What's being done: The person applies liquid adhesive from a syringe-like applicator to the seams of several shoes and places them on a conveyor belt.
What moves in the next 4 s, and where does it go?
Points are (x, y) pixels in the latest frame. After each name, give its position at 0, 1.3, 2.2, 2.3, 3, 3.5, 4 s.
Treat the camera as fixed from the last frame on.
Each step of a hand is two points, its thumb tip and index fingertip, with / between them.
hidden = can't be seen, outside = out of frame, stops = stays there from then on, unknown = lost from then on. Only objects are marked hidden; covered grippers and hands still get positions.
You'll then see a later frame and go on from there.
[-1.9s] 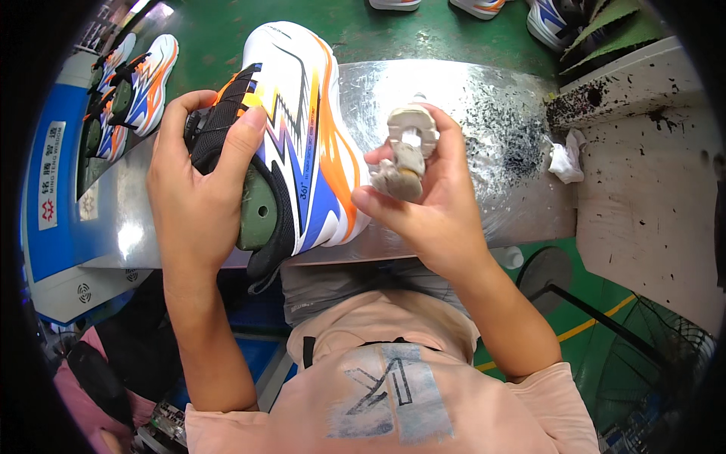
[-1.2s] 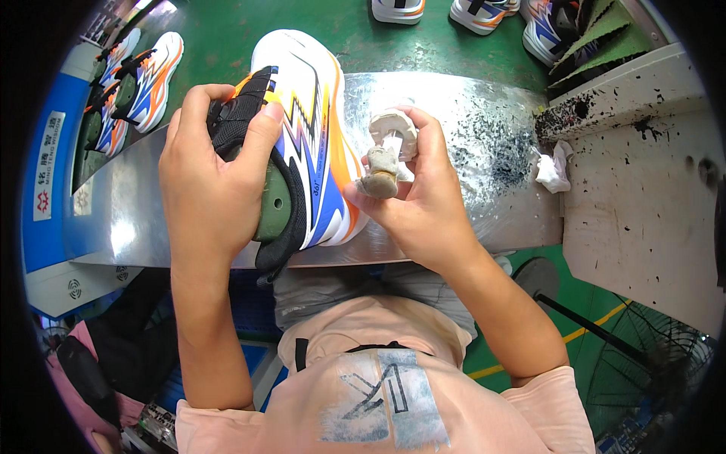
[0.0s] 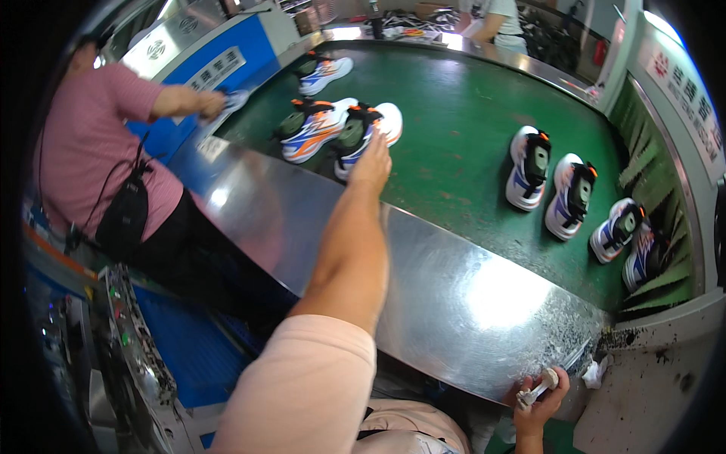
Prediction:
clear syringe with cloth-wrapped grips: (547, 380) (537, 377) (587, 392) (587, 393) (544, 336) (429, 273) (415, 268)
white, orange and blue sneaker: (366, 136) (364, 150) (467, 315) (469, 322) (425, 330) (407, 325) (405, 321)
left hand: (382, 175)/(387, 157) (349, 152)/(347, 138) (427, 330)/(462, 303) (430, 343)/(461, 317) (426, 395)/(439, 392) (432, 407)/(442, 393) (430, 401)/(439, 390)
right hand: (526, 381)/(552, 368) (511, 379)/(544, 366) (604, 416)/(586, 377) (597, 417)/(585, 377) (646, 346)/(540, 306) (524, 210)/(416, 249) (483, 204)/(416, 264)

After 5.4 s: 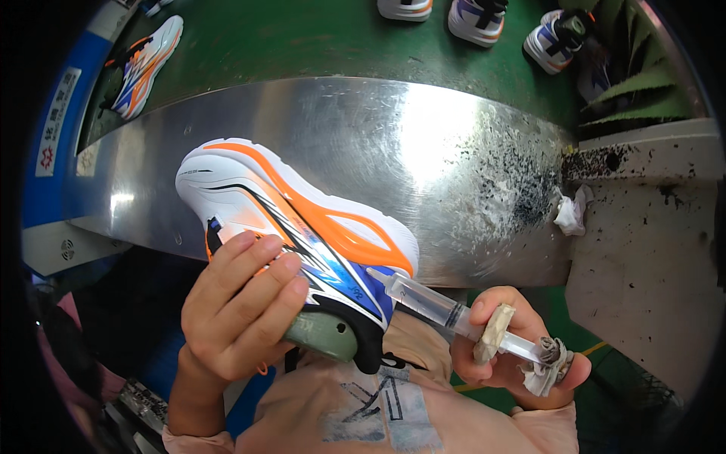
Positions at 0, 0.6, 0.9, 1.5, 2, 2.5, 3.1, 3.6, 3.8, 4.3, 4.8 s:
clear syringe with cloth-wrapped grips: (476, 326) (498, 299) (514, 295) (505, 332) (506, 255) (238, 284) (507, 356) (523, 344) (509, 344) (487, 323) (538, 239)
white, orange and blue sneaker: (301, 244) (376, 220) (430, 230) (443, 261) (387, 251) (271, 279) (295, 289) (320, 264) (335, 246) (356, 191) outside
left hand: (305, 316)/(298, 283) (324, 274)/(321, 192) (353, 259)/(383, 167) (422, 196)/(379, 154) (398, 303)/(440, 240) (279, 339)/(273, 346) (267, 329)/(254, 335) (272, 302)/(233, 283) (276, 285)/(244, 238) (284, 211)/(285, 117) outside
right hand: (617, 365)/(456, 307) (585, 334)/(455, 277) (585, 334)/(468, 272) (545, 419)/(472, 292) (566, 266)/(506, 242) (146, 250)/(277, 257) (654, 398)/(494, 341) (622, 395)/(500, 322) (582, 436)/(502, 321) (513, 442)/(475, 300) (488, 318)/(531, 219)

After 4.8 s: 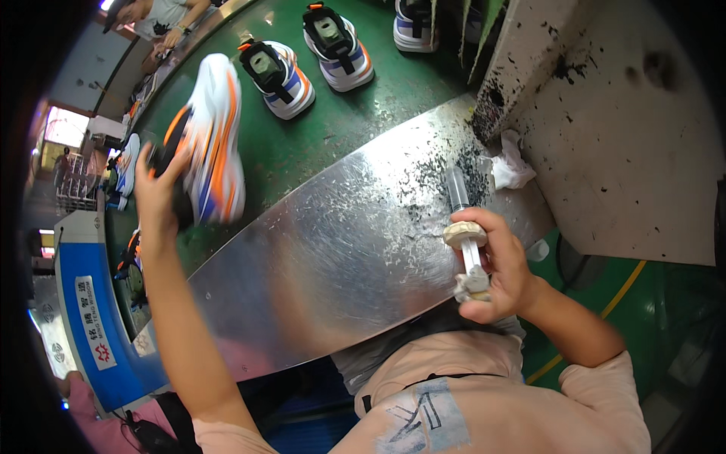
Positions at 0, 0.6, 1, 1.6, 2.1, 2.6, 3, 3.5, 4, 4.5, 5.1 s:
clear syringe with cloth-wrapped grips: (465, 233) (448, 244) (435, 236) (447, 264) (457, 247) (461, 247) (452, 252) (187, 338) (199, 324) (222, 343) (389, 374)
white, orange and blue sneaker: (208, 142) (225, 112) stops
white, orange and blue sneaker: (134, 259) (147, 260) (151, 256) (238, 312) (283, 331) (273, 334) (273, 350) (282, 344) (297, 336) (290, 340) (289, 351)
left hand: (190, 162)/(171, 137) (138, 278)/(132, 285) (153, 264)/(141, 271) (273, 373)/(218, 343) (294, 366)/(276, 339) (289, 359)/(277, 335) (304, 377)/(297, 364) (337, 392)/(332, 379) (342, 394)/(336, 379) (340, 398)/(333, 383) (330, 389)/(323, 381)
right hand: (455, 325)/(453, 218) (432, 312)/(441, 229) (422, 303)/(428, 227) (443, 328)/(442, 248) (453, 320)/(454, 229) (452, 316)/(454, 232) (449, 321)/(454, 229) (89, 340)/(170, 326) (130, 270)/(189, 323) (132, 355)/(228, 325) (444, 420)/(388, 354)

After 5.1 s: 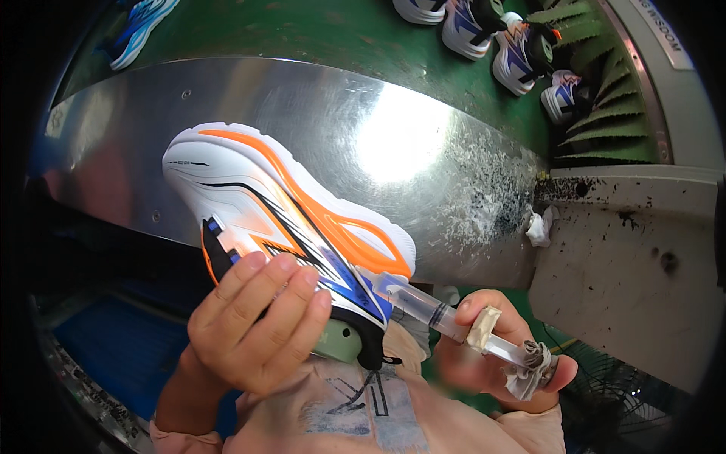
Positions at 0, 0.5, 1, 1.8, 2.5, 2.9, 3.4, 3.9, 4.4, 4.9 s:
clear syringe with cloth-wrapped grips: (468, 326) (484, 304) (487, 288) (500, 327) (403, 171) (378, 227) (492, 312) (512, 334) (507, 340) (481, 323)
white, orange and blue sneaker: (293, 233) (327, 233) (389, 202) (442, 256) (282, 242) (284, 249) (295, 264) (303, 263) (336, 241) (377, 207)
left hand: (306, 314)/(314, 300) (305, 286)/(322, 261) (326, 249)/(405, 200) (451, 211)/(427, 131) (283, 290)/(297, 296) (291, 326)/(289, 326) (278, 330)/(275, 341) (263, 305)/(244, 310) (292, 283)/(282, 251) (310, 228)/(339, 126)
right hand: (590, 357)/(427, 305) (578, 322)/(453, 290) (552, 318)/(449, 267) (554, 390)/(457, 283) (514, 126)/(381, 148) (631, 160)/(357, 213) (661, 337)/(471, 295) (602, 360)/(499, 318) (578, 406)/(497, 325) (514, 421)/(477, 306)

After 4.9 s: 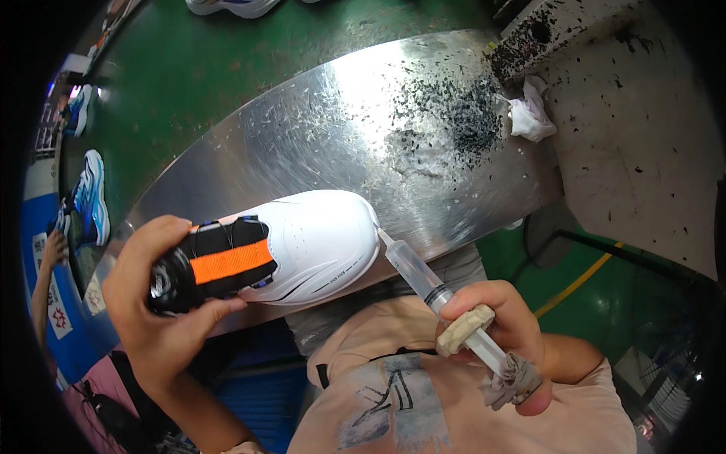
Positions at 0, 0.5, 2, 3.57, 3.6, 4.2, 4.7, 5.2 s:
clear syringe with cloth-wrapped grips: (456, 321) (475, 312) (447, 176) (479, 204) (478, 203) (463, 223) (310, 189) (254, 190)
white, orange and blue sneaker: (270, 252) (235, 218) (197, 62) stops
navy and light blue sneaker: (87, 199) (87, 199) (114, 231) (204, 236) (207, 239) (226, 282) (231, 291) (230, 293)
left hand: (237, 303)/(180, 230) (178, 229)/(160, 158) (106, 271)/(93, 275) (205, 287)/(185, 228) (212, 294)/(191, 241) (230, 333)/(213, 297) (232, 345)/(220, 314) (225, 336)/(222, 313)
right hand: (535, 438)/(441, 302) (513, 429)/(455, 278) (412, 267)/(441, 166) (452, 305)/(461, 180) (449, 302)/(459, 182) (449, 309)/(458, 189) (300, 291)/(296, 157) (272, 266)/(239, 168)

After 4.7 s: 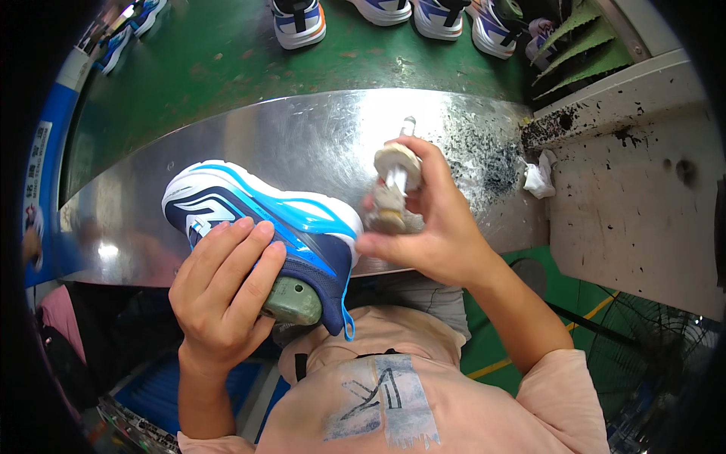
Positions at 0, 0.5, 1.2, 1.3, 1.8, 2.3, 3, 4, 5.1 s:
clear syringe with cloth-wrapped grips: (397, 173) (344, 157) (322, 161) (345, 159) (464, 218) (467, 234) (465, 236) (464, 231) (165, 192)
navy and light blue sneaker: (269, 238) (265, 238) (271, 233) (276, 233) (287, 227) (281, 226) (278, 218) (261, 248) (274, 253)
left hand: (262, 286)/(274, 246) (263, 273)/(275, 247) (263, 271)/(276, 235) (261, 272)/(275, 228) (268, 259)/(286, 207) (267, 261)/(286, 209) (275, 248)/(290, 196) (268, 289)/(276, 268) (321, 330)/(320, 306)
right hand: (359, 249)/(387, 147) (332, 224)/(333, 136) (328, 208)/(315, 144) (335, 207)/(337, 137) (431, 290)/(455, 203) (438, 303)/(457, 215) (437, 301)/(462, 215) (437, 295)/(461, 212) (140, 49)/(159, 187)

